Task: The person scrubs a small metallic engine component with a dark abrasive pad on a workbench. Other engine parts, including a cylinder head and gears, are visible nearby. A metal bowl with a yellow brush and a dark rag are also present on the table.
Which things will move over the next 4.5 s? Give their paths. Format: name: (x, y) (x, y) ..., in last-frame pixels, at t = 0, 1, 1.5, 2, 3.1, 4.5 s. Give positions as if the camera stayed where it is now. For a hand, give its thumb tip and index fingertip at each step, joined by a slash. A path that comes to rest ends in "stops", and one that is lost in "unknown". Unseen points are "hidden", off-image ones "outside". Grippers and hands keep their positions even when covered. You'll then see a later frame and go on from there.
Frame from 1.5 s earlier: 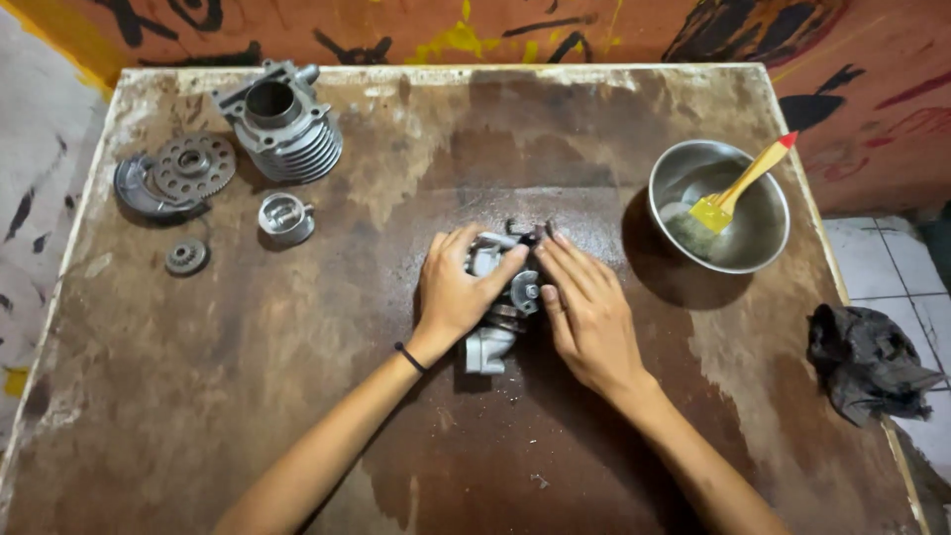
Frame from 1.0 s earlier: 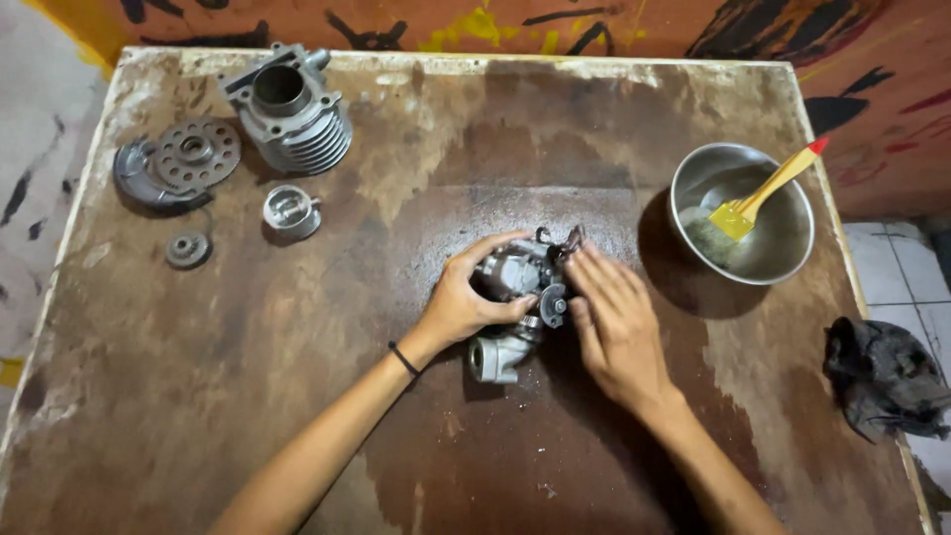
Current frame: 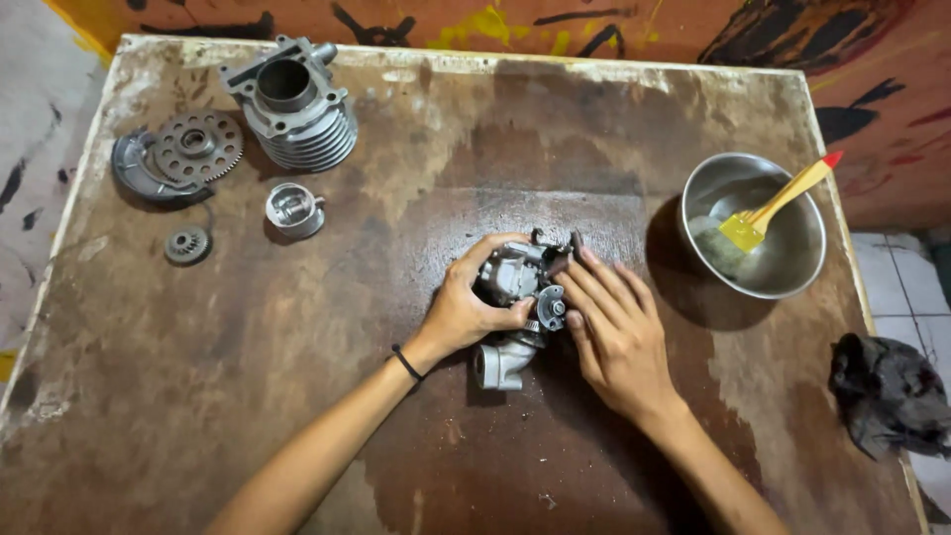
dark abrasive pad: (566, 259) (572, 262) (595, 249) (580, 303) (549, 335) (551, 352)
right hand: (570, 309)/(563, 272) (569, 318)/(567, 273) (592, 306)/(589, 264) (583, 360)/(583, 316) (521, 357)/(553, 293) (541, 351)/(531, 308)

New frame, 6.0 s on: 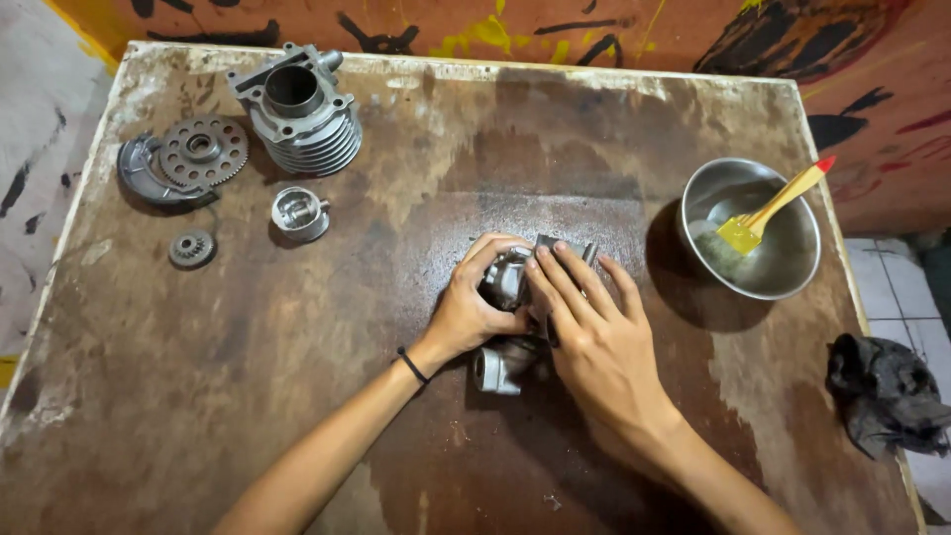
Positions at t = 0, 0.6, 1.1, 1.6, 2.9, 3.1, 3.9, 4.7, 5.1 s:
dark abrasive pad: (541, 291) (555, 293) (568, 299) (556, 292) (543, 278) (546, 278) (547, 276) (556, 281) (547, 280)
right hand: (565, 318)/(537, 260) (553, 309)/(533, 264) (561, 309)/(538, 266) (543, 293)/(525, 254) (533, 283)/(511, 244) (539, 286)/(517, 247) (547, 285)/(522, 243) (550, 289)/(530, 245) (543, 291)/(520, 243)

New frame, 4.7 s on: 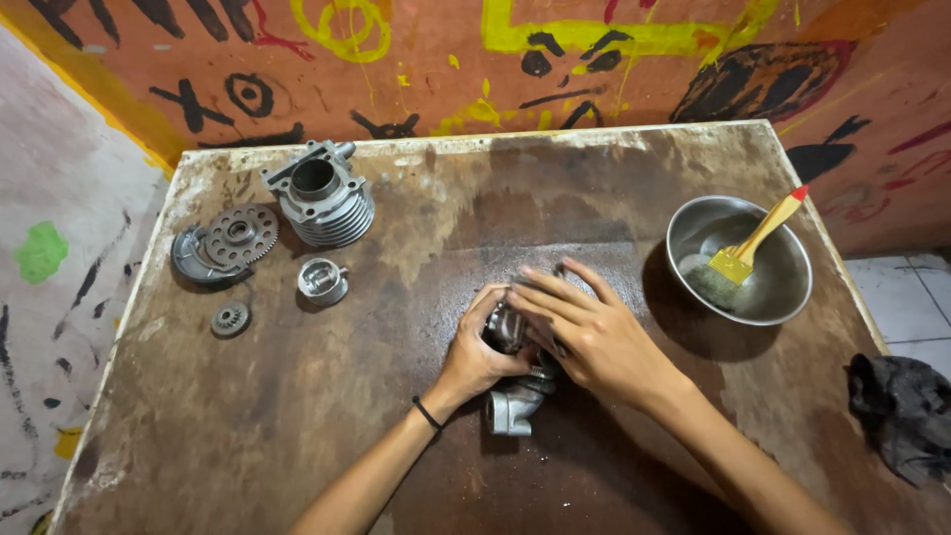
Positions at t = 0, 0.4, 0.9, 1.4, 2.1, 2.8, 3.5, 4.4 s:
dark abrasive pad: (539, 327) (531, 326) (535, 330) (543, 328) (540, 331) (537, 344) (534, 357) (538, 378)
right hand: (535, 334)/(512, 295) (529, 337)/(502, 295) (537, 343)/(508, 301) (539, 341)/(516, 302) (537, 343)/(512, 309) (539, 366)/(501, 331) stops

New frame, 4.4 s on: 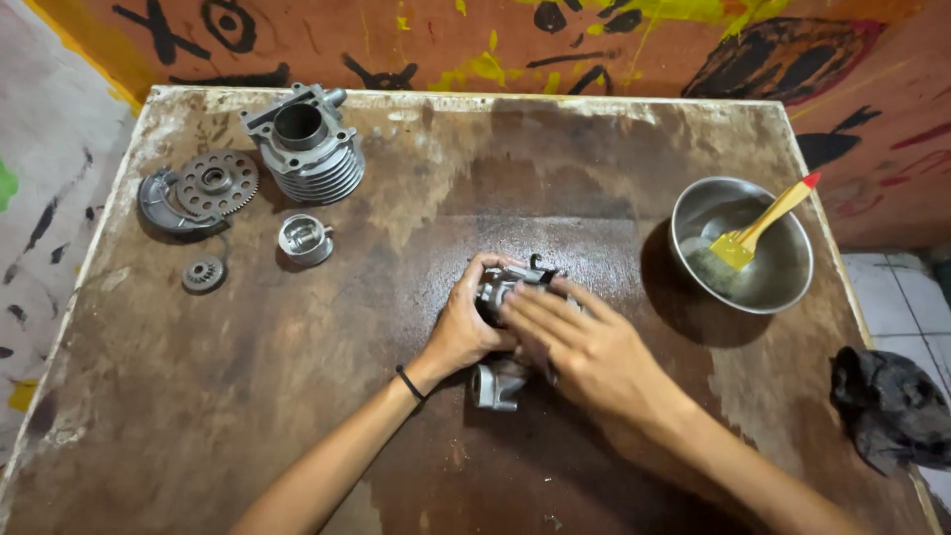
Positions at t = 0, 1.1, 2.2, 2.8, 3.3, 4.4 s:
dark abrasive pad: (535, 351) (560, 378) (535, 353) (539, 317) (531, 316) (513, 316)
right hand: (537, 345)/(505, 303) (548, 367)/(533, 321) (544, 358)/(514, 318) (555, 332)/(527, 277) (542, 336)/(530, 269) (544, 347)/(518, 275)

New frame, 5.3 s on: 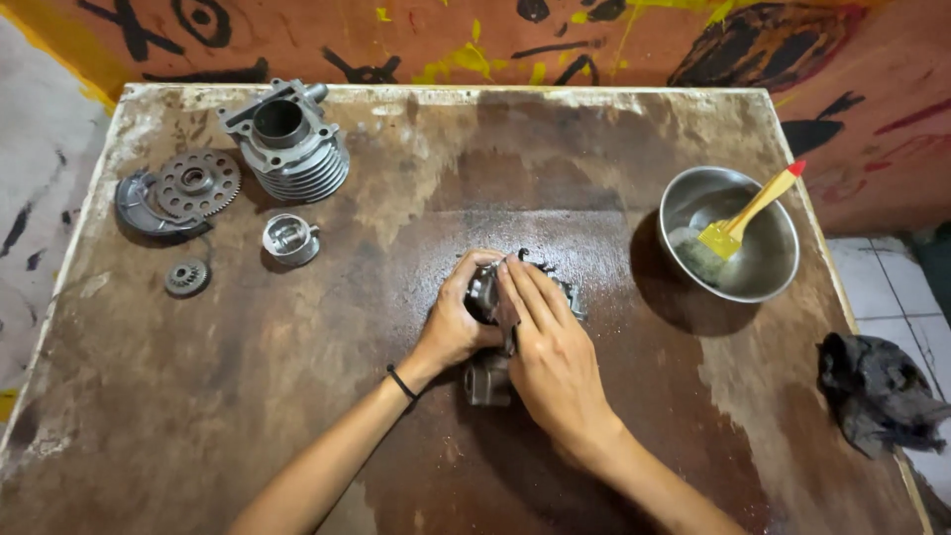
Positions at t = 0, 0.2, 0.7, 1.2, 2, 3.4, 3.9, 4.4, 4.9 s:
metal carburetor: (490, 317) (489, 317) (488, 315) (481, 318) (512, 324) (521, 320) (530, 305) (523, 295) (523, 294)
dark abrasive pad: (507, 312) (508, 317) (507, 306) (486, 304) (553, 338) (590, 326) (565, 326) stops
left hand: (513, 323)/(504, 266) (521, 327)/(505, 267) (516, 333)/(503, 264) (512, 316)/(502, 262) (536, 334)/(520, 268) (543, 341)/(537, 260) (543, 312)/(534, 245) (532, 300)/(526, 251) (531, 298)/(528, 256)
right hand: (534, 341)/(510, 270) (538, 344)/(507, 276) (527, 331)/(499, 266) (513, 335)/(490, 264) (541, 341)/(532, 295) (573, 333)/(574, 297) (557, 328)/(550, 284) (554, 321)/(541, 282) (556, 320)/(539, 288)

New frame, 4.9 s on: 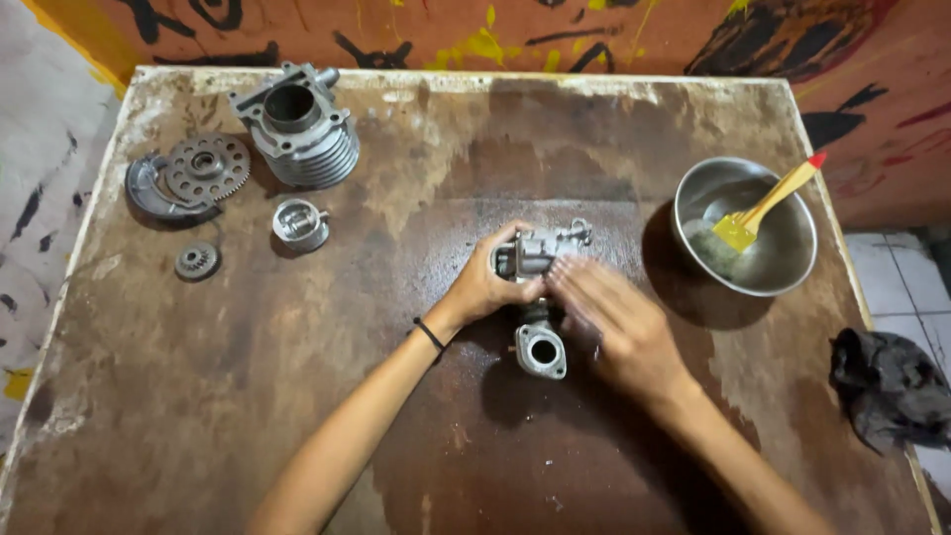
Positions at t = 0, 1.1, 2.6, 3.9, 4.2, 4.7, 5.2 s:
dark abrasive pad: (576, 320) (594, 312) (597, 290) (593, 278) (588, 280) (579, 302) (581, 317)
right hand: (571, 309)/(555, 276) (576, 310)/(561, 272) (576, 294)/(560, 246) (572, 282)/(556, 243) (567, 281)/(553, 237) (564, 305)/(558, 255) (577, 316)/(559, 273)

